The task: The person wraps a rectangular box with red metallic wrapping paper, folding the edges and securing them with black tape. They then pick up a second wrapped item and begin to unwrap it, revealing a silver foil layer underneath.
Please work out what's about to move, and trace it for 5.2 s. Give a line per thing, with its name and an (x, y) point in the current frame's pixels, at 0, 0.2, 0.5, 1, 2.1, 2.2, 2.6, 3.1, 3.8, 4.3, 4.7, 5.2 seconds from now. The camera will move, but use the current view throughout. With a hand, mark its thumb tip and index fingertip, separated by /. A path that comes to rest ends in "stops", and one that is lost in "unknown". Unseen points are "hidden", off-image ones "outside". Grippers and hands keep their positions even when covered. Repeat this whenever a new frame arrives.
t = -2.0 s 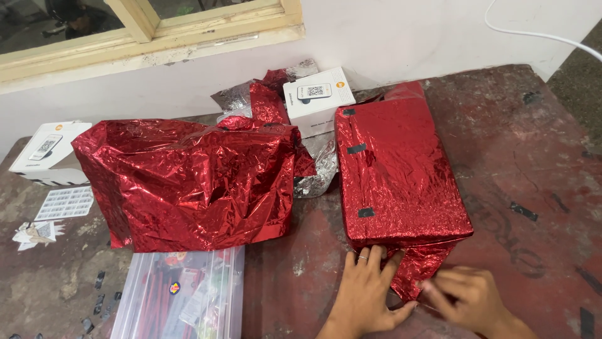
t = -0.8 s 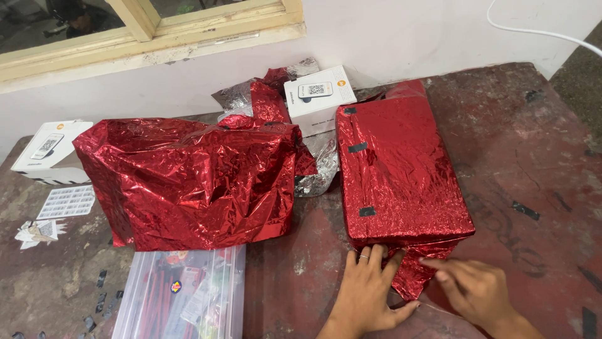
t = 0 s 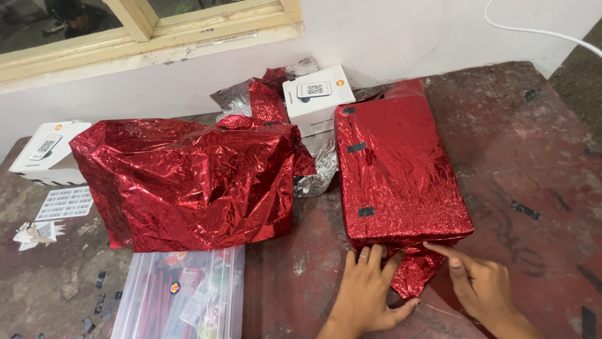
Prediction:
left hand: (416, 303)/(395, 253) (414, 303)/(396, 254) (416, 300)/(398, 248) (414, 297)/(395, 249) (415, 297)/(395, 250) (415, 296)/(395, 251) (411, 291)/(394, 251) (357, 255)/(351, 259) (366, 247)/(340, 261) (384, 282)/(367, 285) (391, 293)/(380, 292) (391, 288)/(382, 291)
right hand: (445, 255)/(432, 243) (437, 262)/(423, 244) (422, 269)/(414, 243) (503, 240)/(472, 253) (437, 258)/(426, 240) (431, 259)/(420, 240) (421, 275)/(409, 244) (417, 276)/(408, 245) stops

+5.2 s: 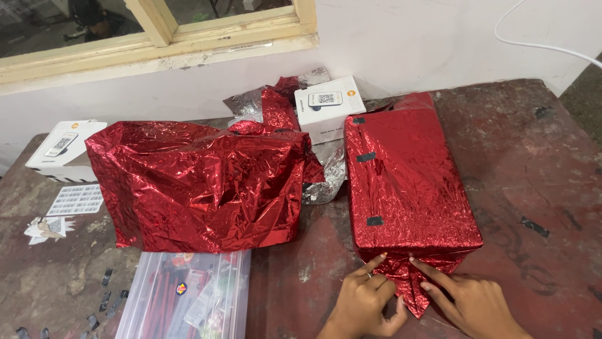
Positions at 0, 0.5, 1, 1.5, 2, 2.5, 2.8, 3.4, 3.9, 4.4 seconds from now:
left hand: (398, 295)/(388, 299) (408, 306)/(392, 302) (400, 295)/(389, 298) (401, 295)/(390, 297) (405, 292)/(392, 292) (406, 292)/(393, 293) (408, 292)/(395, 297) (397, 280)/(393, 272) (410, 294)/(395, 271) (414, 301)/(399, 268)
right hand: (422, 287)/(414, 255) (422, 286)/(415, 254) (424, 286)/(414, 254) (425, 286)/(415, 254) (421, 286)/(414, 254) (420, 285)/(414, 254) (421, 285)/(415, 253) (427, 280)/(422, 264) (418, 294)/(414, 262) (419, 299)/(411, 261)

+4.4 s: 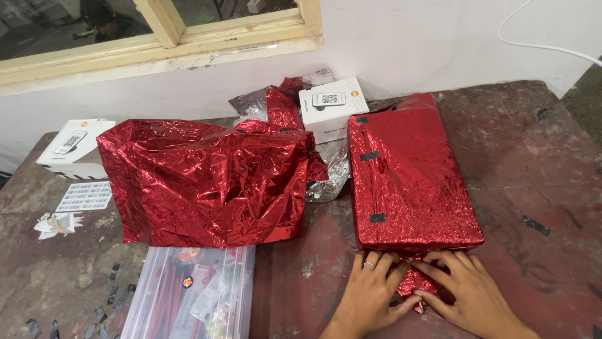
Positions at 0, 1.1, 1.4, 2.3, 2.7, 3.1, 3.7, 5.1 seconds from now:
crumpled red foil sheet: (209, 183) (209, 183) (209, 183) (231, 195) (222, 222) (226, 223) (212, 241) (246, 234)
long black tape strip: hidden hidden hidden hidden (374, 202) (386, 221) (385, 228) (398, 246)
short black tape strip: hidden hidden hidden (313, 150) (335, 176) (339, 175) (322, 182) (323, 196)
left hand: (417, 297)/(402, 265) (401, 291)/(401, 283) (362, 233)/(356, 216) (336, 186)/(332, 180) (348, 216)/(342, 211) (364, 230)/(347, 216) (401, 260)/(374, 247) (402, 264)/(348, 233)
right hand: (421, 296)/(414, 259) (425, 285)/(421, 257) (423, 284)/(419, 267) (412, 272)/(410, 258) (397, 216)/(403, 186) (406, 237)/(406, 219) (414, 257)/(411, 243) (439, 259)/(421, 242)

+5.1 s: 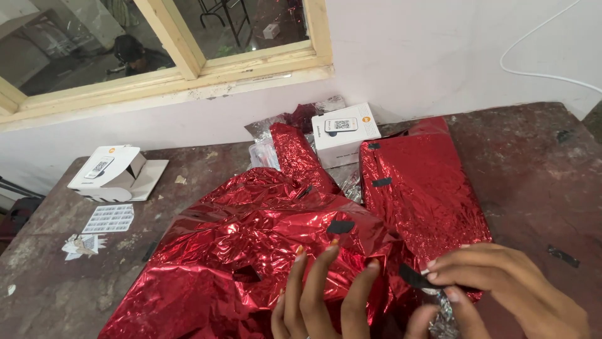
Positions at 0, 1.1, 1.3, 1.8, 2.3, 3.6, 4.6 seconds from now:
crumpled red foil sheet: (268, 264) (277, 265) (281, 268) (296, 268) (296, 263) (299, 264) (311, 263)
long black tape strip: (415, 278) (416, 290) (431, 290) (500, 253) (494, 253) (404, 217) (413, 220)
short black tape strip: (340, 227) (358, 247) (359, 253) (361, 248) (370, 253) (370, 250) hidden
short black tape strip: hidden hidden hidden hidden (151, 330) (173, 332) hidden
left hand: (419, 297)/(366, 265) (406, 304)/(388, 307) (409, 309)/(395, 313) (431, 313)/(390, 300) (342, 301)/(326, 283) (360, 260)/(339, 216) (372, 260)/(372, 248)
right hand: (457, 293)/(439, 274) (456, 301)/(438, 286) (461, 290)/(449, 280) (540, 269)/(491, 233) (498, 248)/(498, 214) (421, 270)/(422, 211) (413, 277)/(432, 206)

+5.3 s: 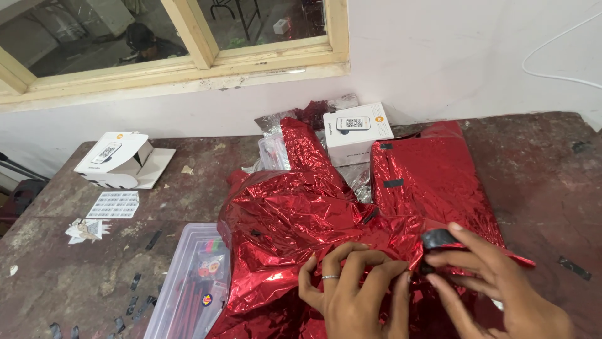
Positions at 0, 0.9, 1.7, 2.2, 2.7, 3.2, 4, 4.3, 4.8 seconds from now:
crumpled red foil sheet: (329, 259) (316, 259) (304, 267) (301, 274) (358, 238) (425, 233) (420, 235) (413, 242) (474, 246)
long black tape strip: (439, 238) (541, 213) (430, 208) (365, 205) (533, 176) (533, 187) (534, 202) (526, 204) (475, 311)
short black tape strip: (425, 268) (506, 245) (546, 248) (575, 250) stops
short black tape strip: hidden hidden hidden hidden (219, 253) (272, 230) (313, 255) hidden hidden
left hand: (407, 277)/(402, 270) (375, 299)/(374, 304) (401, 324)/(395, 327) (407, 329)/(398, 321) (434, 321)/(428, 291) (288, 249)/(248, 236) (316, 257)/(303, 245) (308, 242)/(299, 239) (433, 316)/(428, 302)
right hand: (446, 292)/(466, 228) (519, 250)/(541, 208) (537, 239)/(554, 199) (369, 254)/(379, 194) (499, 233)/(525, 211) (568, 229)/(564, 231) (515, 269)/(555, 203) (515, 271)/(549, 202) (486, 287)/(459, 282)

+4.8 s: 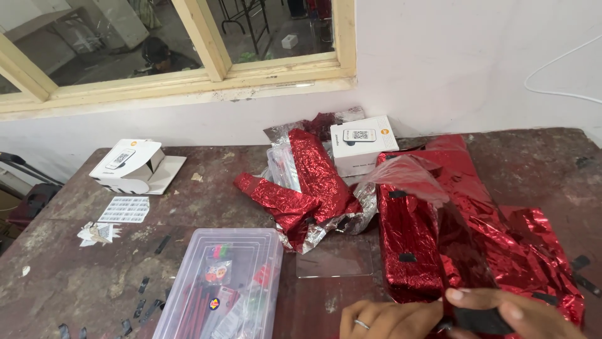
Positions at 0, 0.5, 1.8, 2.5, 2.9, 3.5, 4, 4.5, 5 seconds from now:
crumpled red foil sheet: (480, 254) (477, 249) (402, 256) (397, 253) (393, 252) (395, 249) (397, 245) (415, 243) (427, 242)
long black tape strip: (481, 320) (474, 332) (535, 202) (572, 195) (589, 191) (450, 203) (449, 199) (476, 212) (398, 201)
left hand: (440, 321)/(435, 308) (433, 315)/(427, 312) (253, 285)/(250, 278) (257, 284)/(254, 277) (255, 284)/(252, 277) (263, 280)/(258, 277) (326, 279)/(296, 246) (431, 314)/(395, 271) (442, 301)/(413, 241)
right hand: (492, 296)/(465, 291) (500, 330)/(474, 309) (543, 257)/(552, 226) outside (561, 231)/outside (453, 267)/(463, 197) (452, 262)/(465, 194) (469, 256)/(491, 204) (412, 235)/(409, 190)

